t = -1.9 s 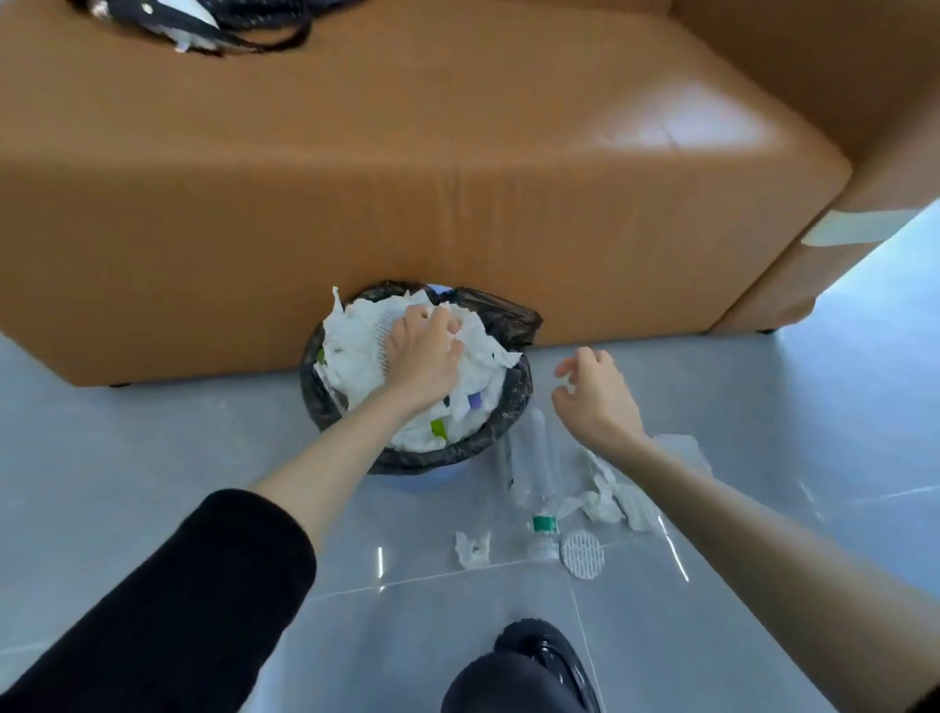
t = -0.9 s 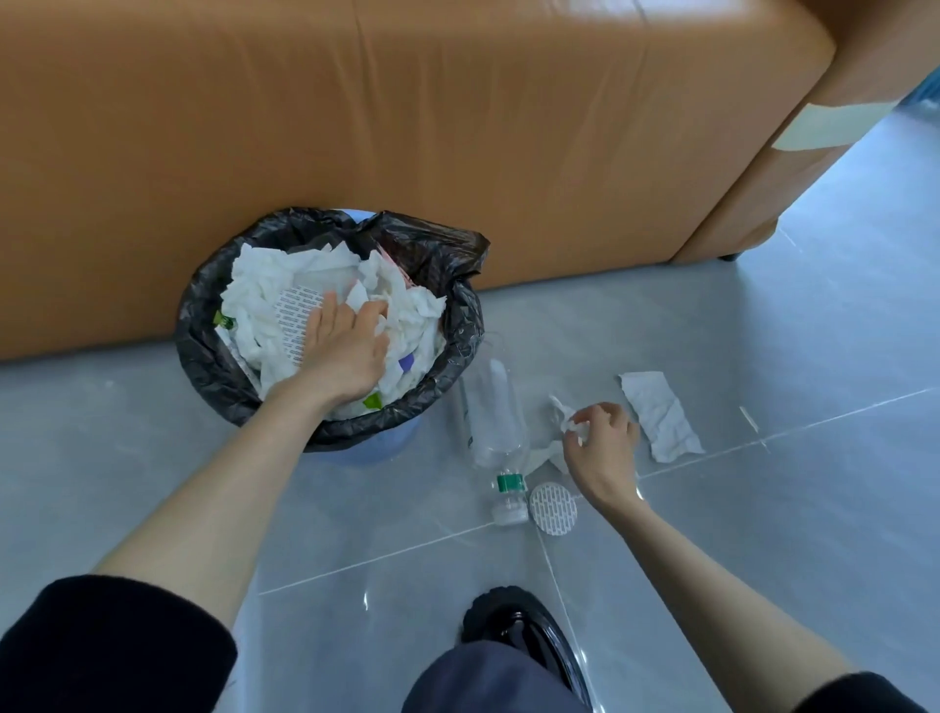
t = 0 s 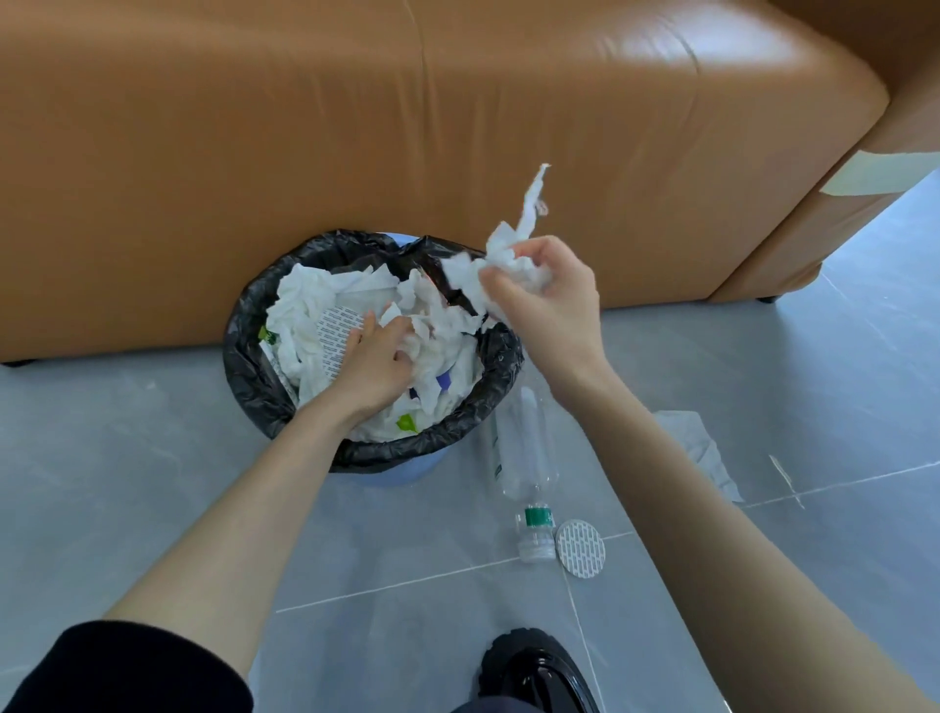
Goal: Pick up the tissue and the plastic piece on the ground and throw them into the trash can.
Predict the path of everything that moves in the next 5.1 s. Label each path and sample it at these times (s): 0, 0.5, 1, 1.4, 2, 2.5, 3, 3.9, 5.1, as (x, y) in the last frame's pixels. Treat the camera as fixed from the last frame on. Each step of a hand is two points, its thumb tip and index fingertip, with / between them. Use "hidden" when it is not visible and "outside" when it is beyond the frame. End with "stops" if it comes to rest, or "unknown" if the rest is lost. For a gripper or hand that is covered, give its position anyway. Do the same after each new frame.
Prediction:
flat white tissue sheet: (699, 453) (699, 453) (699, 453) (699, 453) (651, 451) (598, 529) (683, 440) (396, 430) hidden
round patterned plastic piece: (580, 548) (580, 548) (580, 548) (580, 548) (580, 548) (579, 568) (606, 458) hidden hidden
left hand: (398, 355)/(419, 333) (387, 344)/(384, 250) (395, 360)/(414, 295) (462, 361)/(484, 322) (482, 349)/(483, 288) (521, 350)/(540, 285) (480, 470)/(468, 420) (315, 435)/(346, 394) (447, 377)/(451, 367)
right hand: (492, 266)/(504, 259) (432, 337)/(413, 310) (577, 370)/(572, 350) (668, 494)/(696, 462) (643, 482)/(643, 484) (569, 564)/(585, 550) (620, 460)/(629, 455) (469, 411)/(465, 339) (531, 491)/(553, 456)

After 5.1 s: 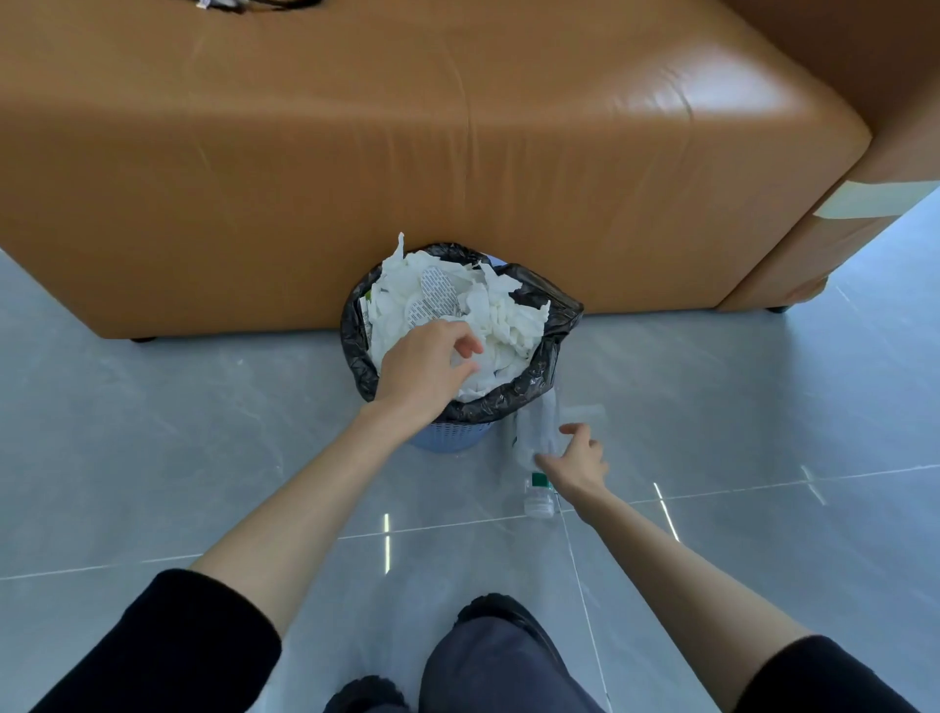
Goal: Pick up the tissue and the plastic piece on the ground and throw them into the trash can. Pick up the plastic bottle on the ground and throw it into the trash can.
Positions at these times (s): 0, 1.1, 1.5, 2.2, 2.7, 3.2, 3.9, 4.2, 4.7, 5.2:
clear plastic bottle with white cap: (536, 448) (672, 300) outside hidden hidden hidden outside stops
left hand: (477, 358)/(481, 351) (516, 102)/(536, 95) unknown
right hand: (540, 457)/(561, 432) (671, 308)/(716, 288) unknown

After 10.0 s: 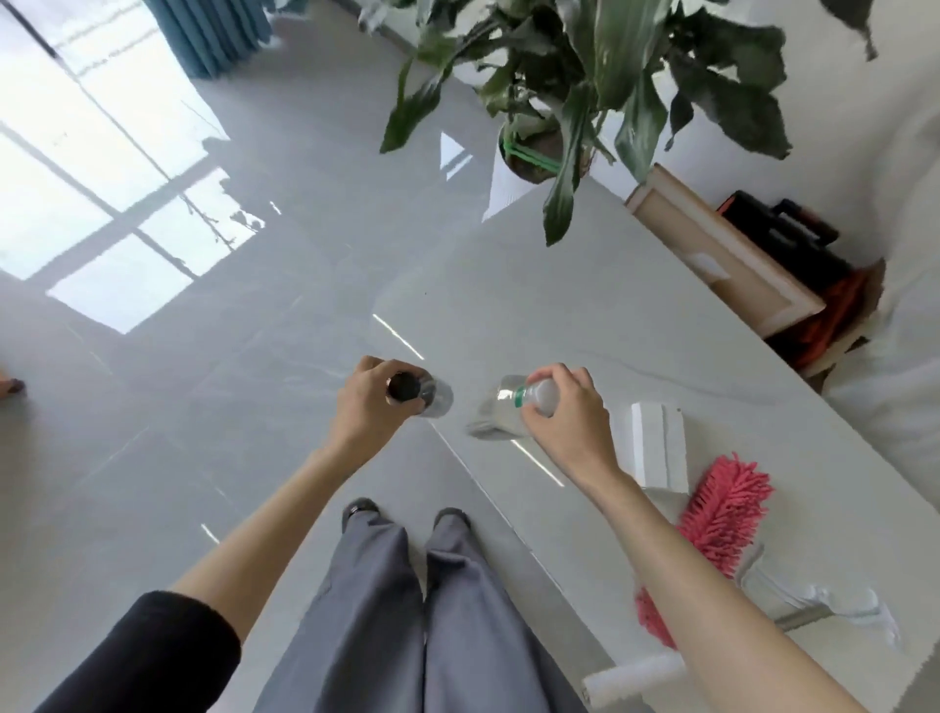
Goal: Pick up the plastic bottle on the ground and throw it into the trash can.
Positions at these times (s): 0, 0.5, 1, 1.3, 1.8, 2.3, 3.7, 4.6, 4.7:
dark bottle with black cap: (419, 391) (29, 536) outside outside outside outside outside outside outside
clear plastic bottle with green neck band: (510, 406) (188, 443) outside outside outside outside outside outside outside
left hand: (419, 401)/(423, 373) outside outside outside unknown
right hand: (531, 404)/(529, 383) (150, 454)/(139, 422) outside outside outside outside outside outside outside

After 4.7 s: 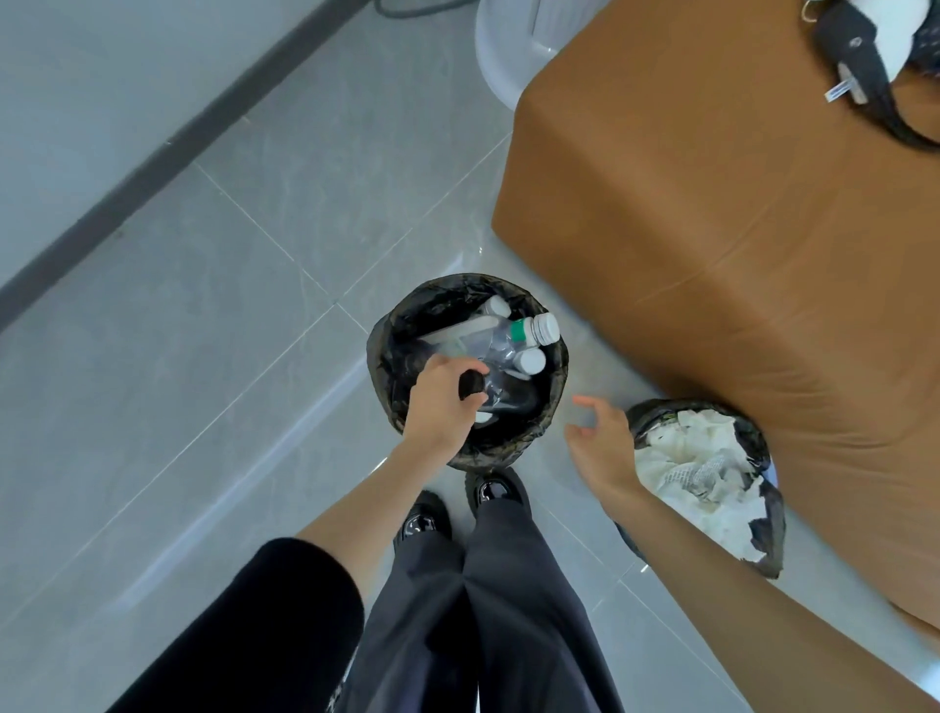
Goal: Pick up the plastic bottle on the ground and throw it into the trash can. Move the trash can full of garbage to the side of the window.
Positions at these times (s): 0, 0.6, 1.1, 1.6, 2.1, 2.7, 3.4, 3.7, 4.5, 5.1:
black trash can with black liner: (468, 370) (468, 370) (471, 371) (512, 398) (842, 518) hidden hidden hidden hidden hidden
dark bottle with black cap: (499, 391) outside stops
left hand: (482, 390)/(486, 366) (412, 397)/(368, 353) (396, 406)/(388, 364) (412, 437)/(412, 375) (590, 611)/(652, 344) unknown
right hand: (577, 426)/(572, 397) (552, 437)/(562, 410) (524, 424)/(535, 393) (581, 473)/(592, 429) outside unknown

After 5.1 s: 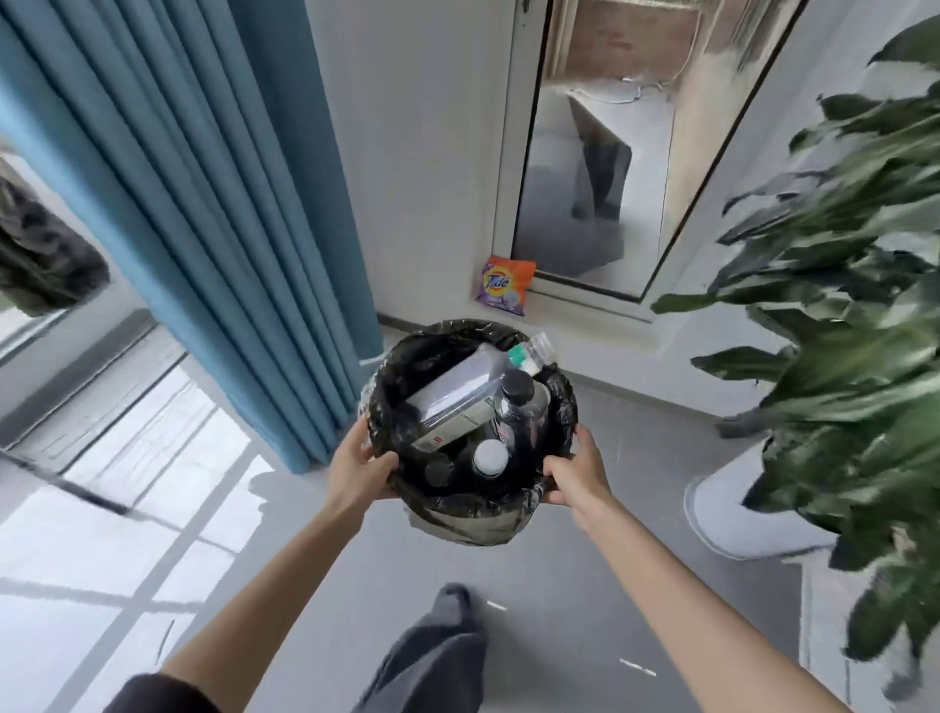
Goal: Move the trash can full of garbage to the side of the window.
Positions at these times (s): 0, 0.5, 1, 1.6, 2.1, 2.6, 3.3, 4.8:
black trash can with black liner: (468, 429) (463, 283) (448, 264) (451, 325) (455, 340) (453, 327) (453, 327) hidden
left hand: (389, 467)/(397, 412) (408, 301)/(411, 269) (407, 276)/(405, 257) (419, 334)/(415, 319) (424, 351)/(423, 335) (427, 326)/(414, 321) (409, 187)/(412, 184) outside
right hand: (549, 468)/(556, 424) (514, 313)/(518, 291) (486, 286)/(490, 274) (479, 342)/(483, 332) (481, 359)/(486, 348) (480, 342)/(493, 340) (463, 212)/(459, 209) (235, 698)/outside

